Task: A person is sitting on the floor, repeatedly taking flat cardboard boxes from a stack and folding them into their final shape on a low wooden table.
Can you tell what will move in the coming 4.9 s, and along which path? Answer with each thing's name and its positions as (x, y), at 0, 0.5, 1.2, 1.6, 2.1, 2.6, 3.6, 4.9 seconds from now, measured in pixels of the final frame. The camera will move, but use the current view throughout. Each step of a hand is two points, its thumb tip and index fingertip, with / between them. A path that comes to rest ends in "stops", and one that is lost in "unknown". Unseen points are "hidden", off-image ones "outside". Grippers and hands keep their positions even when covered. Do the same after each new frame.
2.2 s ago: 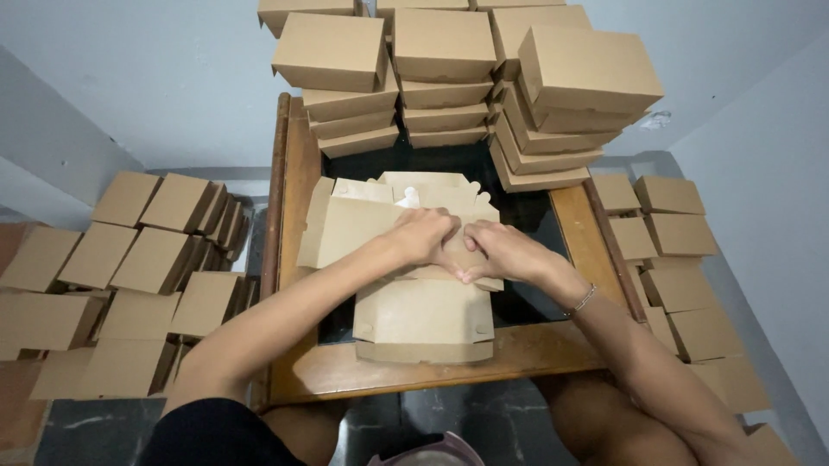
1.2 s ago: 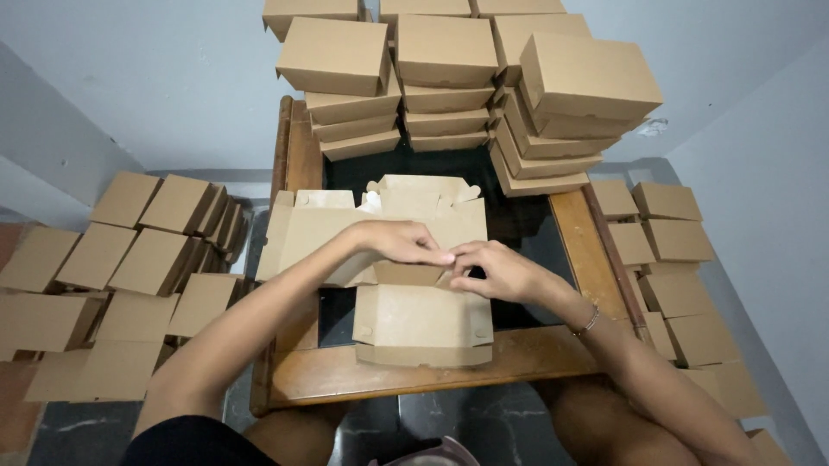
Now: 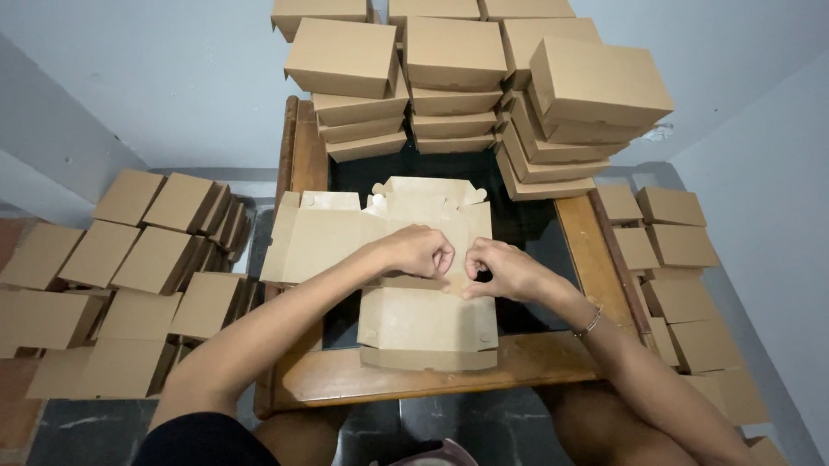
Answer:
flat die-cut cardboard box blank: (370, 246) (372, 244) (372, 245) (374, 241) (373, 243) (371, 264) (480, 235) (487, 250)
left hand: (443, 287)/(439, 276) (445, 284)/(439, 274) (469, 296)/(441, 271) (465, 266)/(437, 258) (422, 231)/(423, 191) (414, 221)/(416, 200) (407, 200)/(403, 180) (405, 291)/(411, 271)
right hand: (465, 299)/(476, 277) (459, 296)/(477, 277) (471, 287)/(484, 276) (475, 282)/(483, 275) (473, 281)/(480, 275) (477, 277)/(478, 271) (533, 228)/(528, 199) (426, 313)/(409, 289)

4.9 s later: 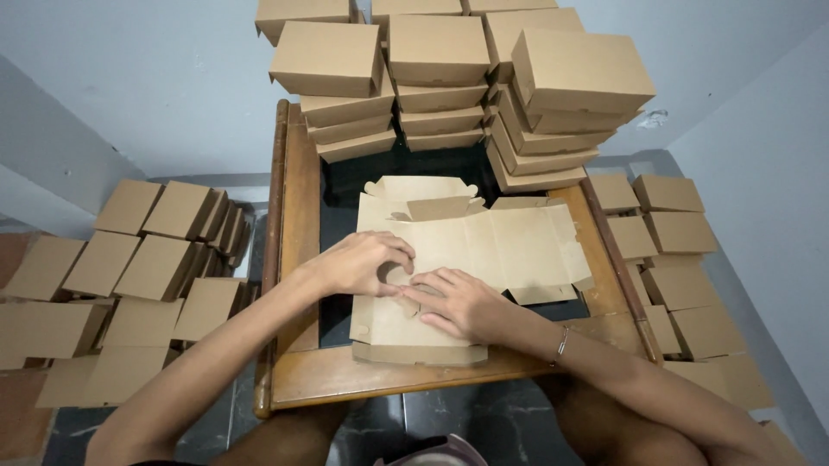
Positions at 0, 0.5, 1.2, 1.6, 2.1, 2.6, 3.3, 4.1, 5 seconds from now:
flat die-cut cardboard box blank: (482, 252) (480, 253) (481, 255) (482, 257) (484, 258) (482, 260) (478, 256) (470, 245) (451, 241)
left hand: (400, 297)/(406, 276) (396, 317)/(408, 277) (403, 293)/(409, 276) (411, 288)/(413, 271) (409, 298)/(412, 271) (407, 299)/(411, 271) (399, 303)/(403, 260) (414, 278)/(408, 271) (409, 278)/(405, 284)
right hand: (422, 319)/(404, 295) (421, 322)/(408, 294) (431, 316)/(418, 296) (418, 323)/(398, 303) (427, 316)/(418, 310) (428, 321)/(412, 307) (445, 317)/(432, 297) (453, 312)/(452, 282) (439, 275)/(446, 282)

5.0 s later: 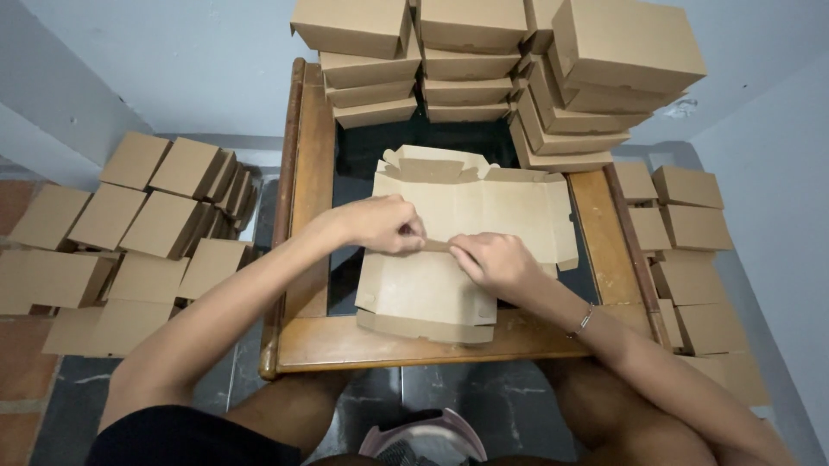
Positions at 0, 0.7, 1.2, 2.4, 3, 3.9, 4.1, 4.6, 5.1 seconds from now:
flat die-cut cardboard box blank: (469, 215) (469, 217) (470, 219) (472, 220) (464, 223) (464, 226) (462, 224) (464, 224) (422, 218)
left hand: (423, 249)/(418, 255) (424, 245)/(405, 224) (413, 258)/(404, 222) (450, 256)/(438, 224) (459, 268)/(445, 257) (456, 257)/(448, 254) (454, 264)/(444, 255) (465, 273)/(460, 263) (434, 270)/(422, 260)
right hand: (454, 248)/(460, 257) (428, 274)/(417, 251) (457, 292)/(448, 262) (474, 277)/(464, 262) (459, 262)/(465, 241) (482, 273)/(458, 275) (496, 267)/(474, 282) (485, 293)/(481, 280) (467, 292)/(465, 272)

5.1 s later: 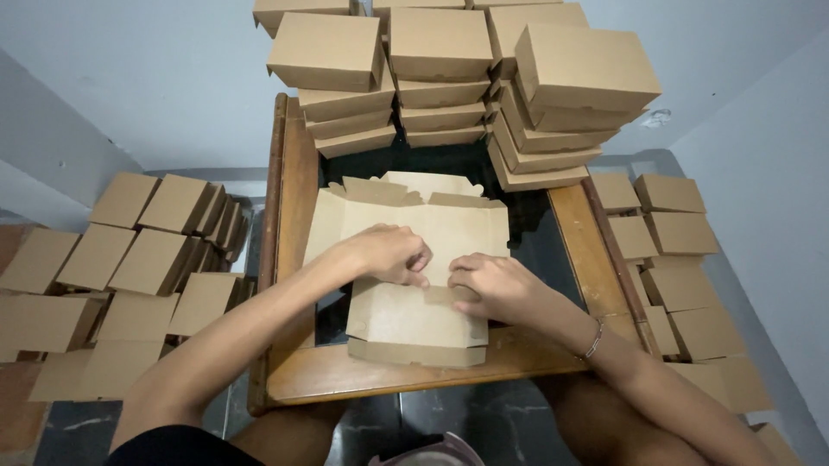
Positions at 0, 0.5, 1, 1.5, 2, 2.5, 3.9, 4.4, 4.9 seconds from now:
flat die-cut cardboard box blank: (409, 237) (406, 236) (402, 239) (400, 239) (401, 239) (374, 234) stops
left hand: (424, 287)/(411, 278) (437, 287)/(431, 280) (429, 277)/(423, 266) (432, 276)/(424, 265) (444, 281)/(429, 262) (432, 282)/(430, 272) (447, 294)/(456, 275) (399, 304)/(421, 276) (351, 273)/(354, 266)
right hand: (457, 307)/(454, 287) (458, 279)/(461, 283) (460, 295)/(480, 276) (437, 292)/(459, 261) (475, 291)/(490, 266) (461, 307)/(474, 277) (461, 291)/(478, 269) (465, 286)/(478, 267) (471, 273)/(479, 263)

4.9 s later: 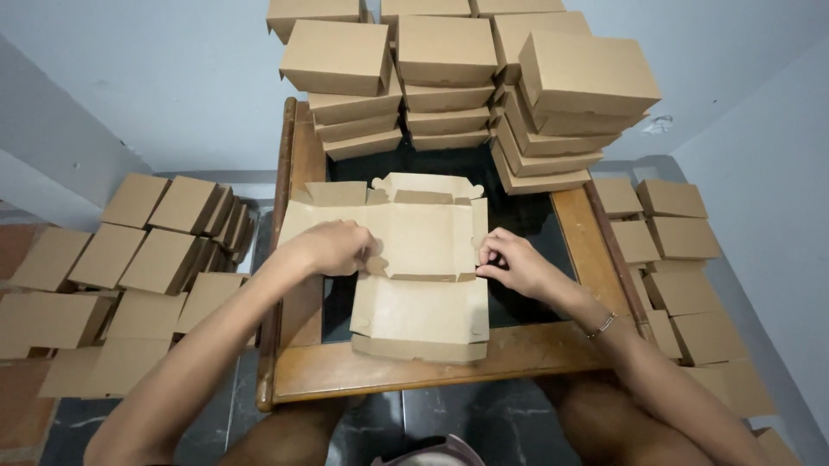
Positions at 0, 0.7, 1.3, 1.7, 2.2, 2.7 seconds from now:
flat die-cut cardboard box blank: (382, 236) (411, 215) (431, 226) (434, 221) (423, 231) (407, 232)
left hand: (359, 273)/(362, 266) (414, 203)/(412, 197) (433, 220)/(433, 216) (437, 221)/(443, 211) (466, 234)/(469, 228) (461, 222)/(457, 219)
right hand: (477, 274)/(485, 265) (467, 275)/(464, 234) (461, 286)/(470, 232) (482, 284)/(479, 237) (479, 271)/(479, 215) (489, 253)/(474, 231)

